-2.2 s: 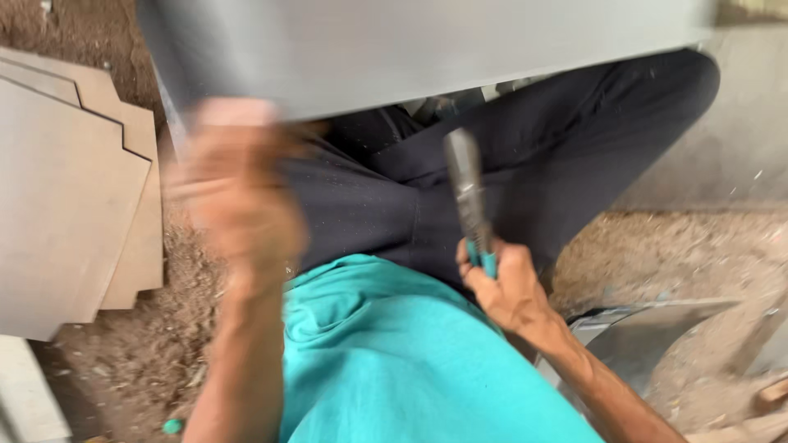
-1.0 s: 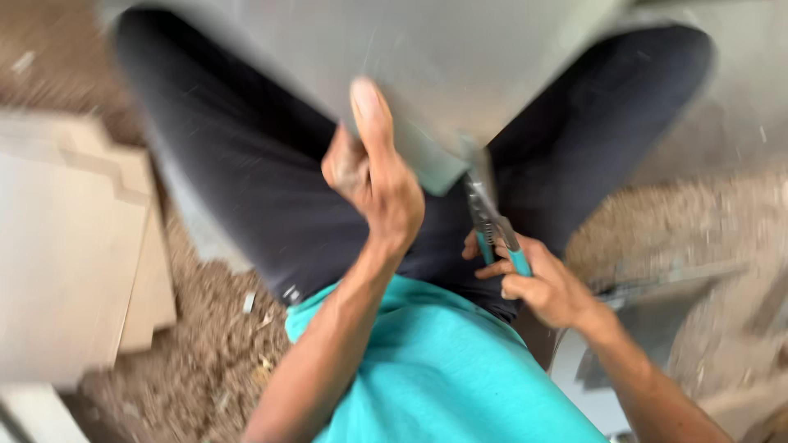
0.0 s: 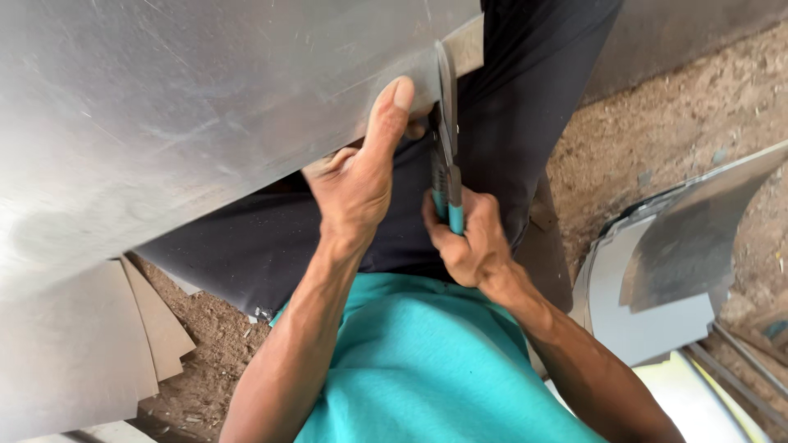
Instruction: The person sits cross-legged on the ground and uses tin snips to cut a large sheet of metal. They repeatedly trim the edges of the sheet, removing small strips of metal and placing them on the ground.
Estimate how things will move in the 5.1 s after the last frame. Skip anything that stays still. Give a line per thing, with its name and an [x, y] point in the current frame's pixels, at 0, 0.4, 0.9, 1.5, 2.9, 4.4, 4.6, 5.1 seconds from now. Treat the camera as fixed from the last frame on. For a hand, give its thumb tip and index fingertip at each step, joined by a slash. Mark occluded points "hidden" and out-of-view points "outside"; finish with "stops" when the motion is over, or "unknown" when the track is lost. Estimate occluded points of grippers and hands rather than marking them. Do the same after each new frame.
tin snips with teal handles: [447, 148] [485, 145] [465, 147] [316, 162] [422, 151] [289, 210] [281, 206] [296, 192]
large grey metal sheet: [197, 105] [135, 108] [136, 65] [190, 14] [155, 106] [205, 59] [183, 65] [146, 74]
left hand: [397, 89]/[390, 75] [401, 92]/[382, 65] outside [146, 167]/[148, 142] [363, 98]/[367, 81] [131, 207]/[129, 194] [145, 202]/[142, 197] [4, 134]/[54, 181]
right hand: [442, 224]/[436, 218] [476, 219]/[465, 208] [459, 219]/[445, 214] [364, 260]/[325, 210] [427, 254]/[401, 206] [337, 306]/[306, 258] [324, 311]/[297, 257] [338, 272]/[333, 269]

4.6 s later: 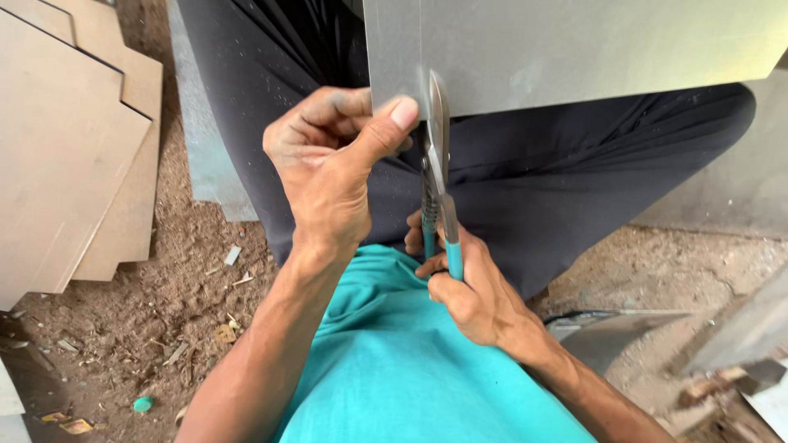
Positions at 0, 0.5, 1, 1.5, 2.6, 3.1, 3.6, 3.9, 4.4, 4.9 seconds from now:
tin snips with teal handles: [438, 178] [437, 173] [559, 229] [552, 193] [368, 191] [297, 196] [452, 180] [490, 175] [482, 166] [473, 161]
large grey metal sheet: [560, 49] [561, 44] [409, 38] [374, 41] [175, 103] [95, 170] stops
left hand: [403, 113]/[390, 106] outside/[372, 51] [601, 133]/[589, 129] [579, 133]/[568, 118] outside outside unknown
right hand: [435, 284]/[410, 226] [437, 257]/[426, 252] [520, 297]/[511, 244] [518, 272]/[506, 229] [409, 295]/[386, 284] [340, 267]/[336, 265] [453, 251]/[442, 240] [484, 251]/[472, 242] [498, 264]/[456, 210] [498, 240]/[474, 219]

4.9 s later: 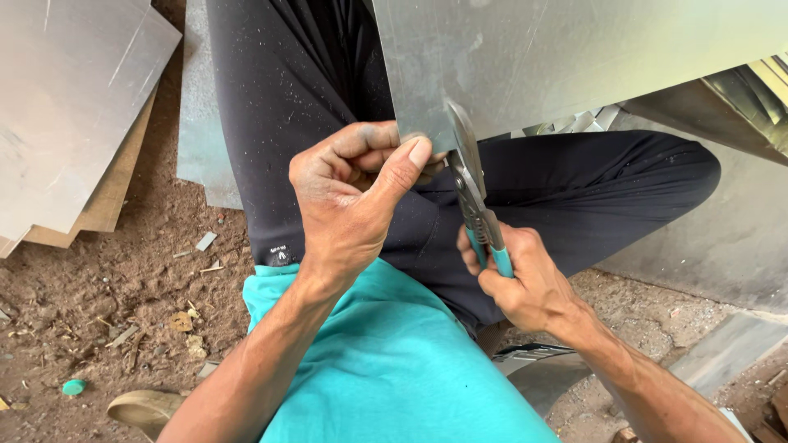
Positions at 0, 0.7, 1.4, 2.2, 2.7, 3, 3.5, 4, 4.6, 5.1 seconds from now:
tin snips with teal handles: [474, 194] [537, 266] [523, 243] [506, 256] [464, 214] [463, 212] [474, 216] [545, 278] [539, 254] [559, 272]
large grey metal sheet: [554, 55] [470, 87] [459, 94] [449, 89] [601, 125] [588, 120] [583, 130] [541, 99] [546, 99] [523, 78]
left hand: [412, 156]/[412, 144] [564, 180]/[552, 165] [548, 196]/[542, 178] [253, 64]/[271, 21] [443, 155]/[437, 140] [434, 164]/[428, 151] [487, 40]/[457, 106] [612, 221]/[601, 212] [596, 215]/[587, 204] [614, 229]/[597, 204]
right hand: [487, 275]/[466, 250] [500, 329]/[493, 272] [486, 305]/[477, 290] [480, 305]/[471, 296] [451, 314]/[429, 252] [455, 307]/[437, 264] [478, 301]/[461, 273] [488, 321]/[495, 268] [494, 301]/[487, 288] [507, 323]/[498, 314]

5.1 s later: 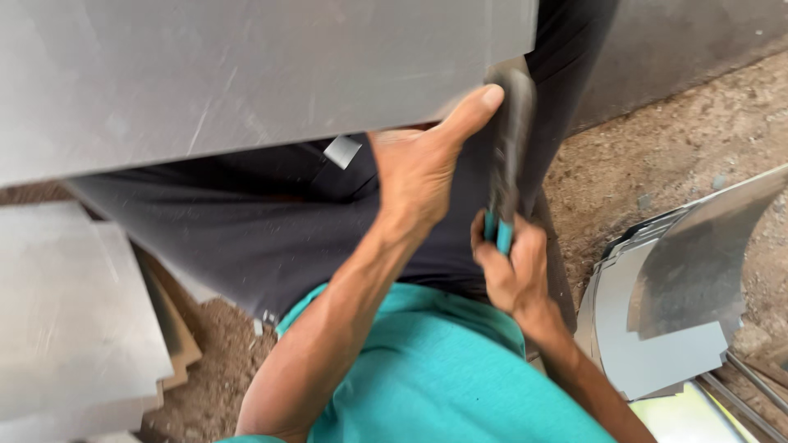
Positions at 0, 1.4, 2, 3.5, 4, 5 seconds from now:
tin snips with teal handles: [507, 166] [378, 164] [472, 176] [450, 185] [353, 173] [368, 167]
large grey metal sheet: [246, 74] [246, 34] [196, 89] [174, 125] [257, 66] [287, 55]
left hand: [469, 106]/[450, 90] [259, 159]/[258, 144] [330, 113]/[347, 143] outside [231, 160]/[232, 140] [152, 32]/[199, 85]
right hand: [483, 250]/[476, 246] [415, 239]/[398, 227] [465, 255]/[435, 211] [453, 251]/[446, 246] [391, 267]/[355, 221] [409, 246]/[395, 233]

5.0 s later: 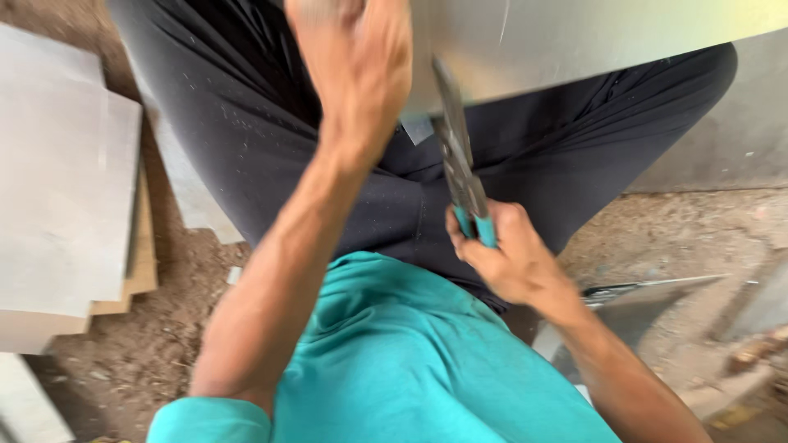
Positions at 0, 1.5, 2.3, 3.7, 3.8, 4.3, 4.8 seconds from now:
tin snips with teal handles: [459, 162] [525, 197] [295, 208] [389, 176] [390, 172] [488, 171] [449, 163]
large grey metal sheet: [554, 39] outside outside outside stops
small square metal offcut: [417, 128] [417, 128] [417, 128] [417, 128] [417, 128] [417, 87] hidden
left hand: outside/[392, 17] [531, 121]/[510, 98] outside outside outside [446, 131]/[466, 98] outside
right hand: [473, 250]/[456, 232] [504, 262]/[493, 250] [349, 265]/[339, 261] [392, 231]/[373, 224] [395, 227]/[377, 219] [455, 232]/[438, 221] [436, 227]/[423, 216]

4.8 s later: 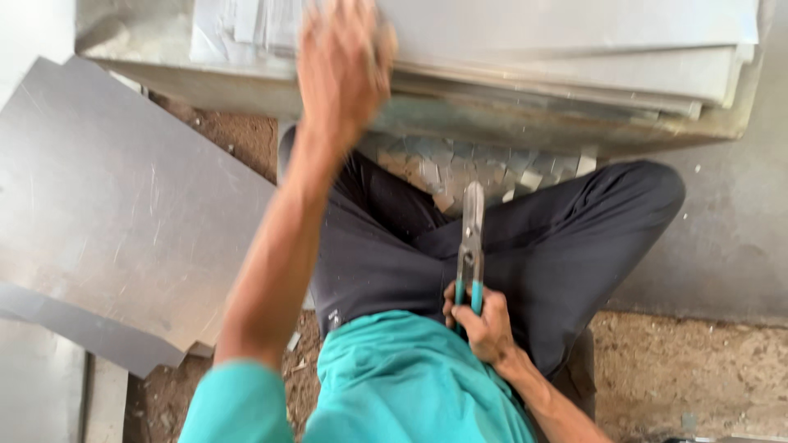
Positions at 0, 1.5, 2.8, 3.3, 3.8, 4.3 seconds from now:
tin snips with teal handles: [470, 256] [456, 230] [520, 247] [516, 267] [498, 262] [418, 247]
large grey metal sheet: [542, 25] [451, 123] [386, 170] [371, 155] [369, 161] [429, 143]
left hand: [400, 36]/outside [384, 186]/[386, 183] [490, 197]/[485, 192] [477, 181]/[466, 175] [278, 185]/[284, 177] [352, 201]/[357, 193]
right hand: [460, 307]/[449, 299] [467, 291]/[458, 285] [512, 314]/[499, 291] [523, 304]/[523, 298] [494, 320]/[485, 315] [425, 321]/[406, 285]

